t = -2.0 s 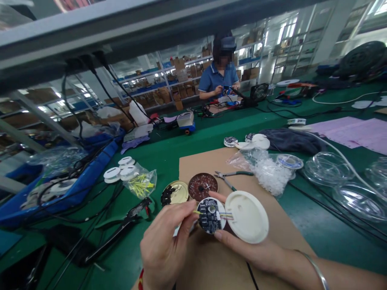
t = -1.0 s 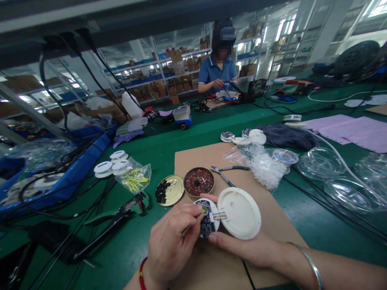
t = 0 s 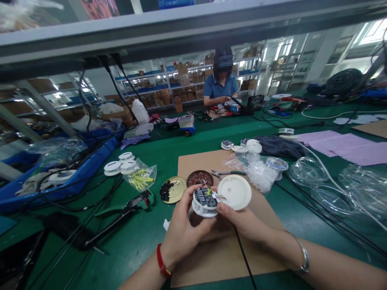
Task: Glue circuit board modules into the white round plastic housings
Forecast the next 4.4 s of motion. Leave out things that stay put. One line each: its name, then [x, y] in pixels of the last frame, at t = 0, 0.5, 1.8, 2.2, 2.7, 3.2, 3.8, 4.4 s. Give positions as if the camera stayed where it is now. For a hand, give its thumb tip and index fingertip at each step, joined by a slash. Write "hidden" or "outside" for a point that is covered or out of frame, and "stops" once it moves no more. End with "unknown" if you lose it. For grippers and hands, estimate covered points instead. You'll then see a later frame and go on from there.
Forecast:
white round housing with wired circuit module: [221, 197] [209, 195] [214, 203] [215, 200] [214, 202] [216, 204] [224, 201] [212, 200]
small yellow strip: [209, 193] [199, 187] hidden hidden hidden hidden hidden hidden
left hand: [215, 218]/[204, 188] [198, 201]/[191, 183] [215, 221]/[205, 192] [215, 215]/[204, 190] [217, 219]/[208, 190] [217, 218]/[213, 191] [213, 213]/[204, 183] [208, 204]/[205, 197]
right hand: [218, 205]/[209, 190] [217, 215]/[225, 169] [219, 210]/[216, 180] [226, 201]/[215, 183] [232, 192]/[215, 181] [229, 194]/[212, 186] [222, 209]/[211, 184] [212, 206]/[210, 190]

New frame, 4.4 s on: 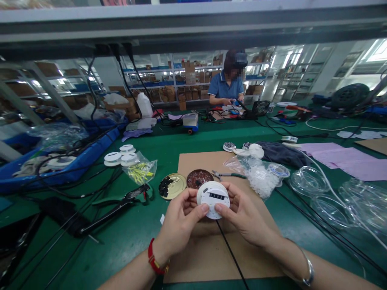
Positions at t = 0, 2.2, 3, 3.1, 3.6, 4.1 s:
white round housing with wired circuit module: [213, 200] [138, 146] stops
white round housing with wired circuit module: [254, 150] [254, 150] [254, 150] [254, 150] [252, 147] [291, 115]
left hand: [210, 203]/[207, 196] [150, 138]/[146, 137] [205, 213]/[215, 208] [205, 213]/[216, 209] [204, 212]/[216, 211] [200, 212]/[211, 210]
right hand: [214, 205]/[213, 189] [194, 228]/[191, 229] [256, 145]/[252, 138] [254, 139]/[253, 135] [253, 148]/[256, 145] [305, 99]/[298, 107]

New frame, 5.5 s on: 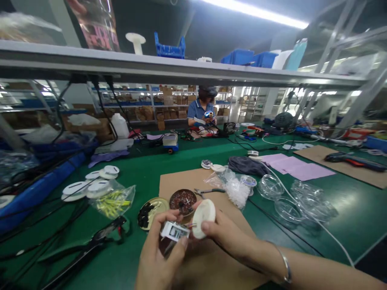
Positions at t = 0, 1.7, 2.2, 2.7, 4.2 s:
white round housing with wired circuit module: [190, 225] [225, 221] [225, 225] [223, 224] [225, 218]
white glue tube: hidden hidden hidden [162, 231] [171, 245]
right hand: [200, 227]/[193, 211] [199, 225]/[200, 212] [198, 229]/[198, 217] [198, 227]/[198, 216] [209, 218]/[209, 203]

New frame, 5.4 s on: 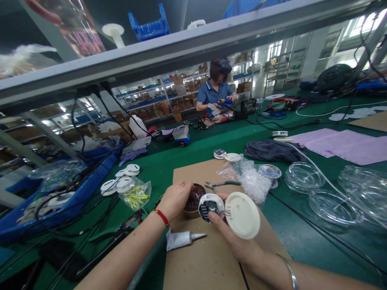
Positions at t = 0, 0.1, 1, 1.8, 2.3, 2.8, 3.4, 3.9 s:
white round housing with wired circuit module: [231, 213] [231, 213] [217, 216] [221, 226] [224, 222] [211, 223] stops
white glue tube: [182, 239] [182, 239] [182, 239] [182, 239] [171, 238] [164, 215] [176, 226] [176, 226]
small black pad: hidden [190, 190] [189, 218] [196, 232] [199, 221] hidden hidden hidden
left hand: [188, 193]/[192, 194] [189, 193]/[191, 191] [182, 219]/[179, 219] [168, 223]/[176, 216] [164, 246]/[165, 236] [152, 214]/[150, 205] [166, 230]/[164, 220] [166, 229]/[163, 221]
right hand: [212, 212]/[213, 194] [212, 213]/[212, 196] [204, 223]/[202, 213] [205, 239]/[202, 221] [211, 234]/[207, 214] [197, 239]/[195, 209] stops

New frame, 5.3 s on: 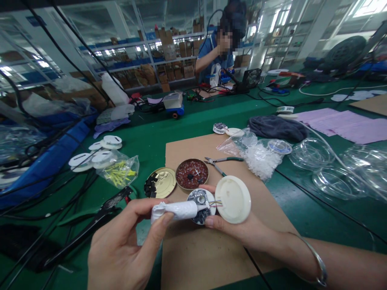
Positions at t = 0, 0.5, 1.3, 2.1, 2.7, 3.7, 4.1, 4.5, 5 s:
white round housing with wired circuit module: [220, 202] [227, 200] [238, 192] [234, 201] [229, 215] [219, 204] [212, 197] [207, 202] [220, 208]
white glue tube: hidden [149, 178] [196, 240] stops
small yellow strip: hidden hidden hidden [163, 178] [200, 209] [201, 200] [197, 194] [202, 195] hidden
right hand: [208, 222]/[203, 187] [212, 217]/[208, 178] [222, 204]/[220, 167] [220, 219]/[211, 179] [210, 238]/[204, 192] [220, 230]/[202, 184] [229, 209]/[224, 157] [218, 216]/[212, 168] [210, 218]/[212, 176]

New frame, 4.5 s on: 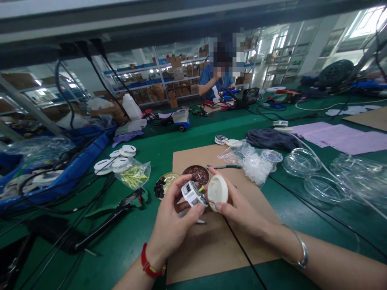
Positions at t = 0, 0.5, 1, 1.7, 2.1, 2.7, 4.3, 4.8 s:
white round housing with wired circuit module: [206, 194] [215, 199] [216, 194] [217, 197] [214, 199] [216, 200] [97, 130] [129, 140]
left hand: [204, 204]/[193, 179] [213, 211]/[208, 186] [212, 210]/[202, 183] [216, 212]/[209, 184] [218, 213]/[211, 183] [204, 199]/[206, 188] [99, 129]/[93, 127] [145, 139]/[141, 140]
right hand: [213, 205]/[210, 170] [207, 207]/[209, 175] [223, 189]/[211, 174] [225, 187]/[209, 176] [221, 189]/[207, 179] [213, 207]/[202, 182] unknown

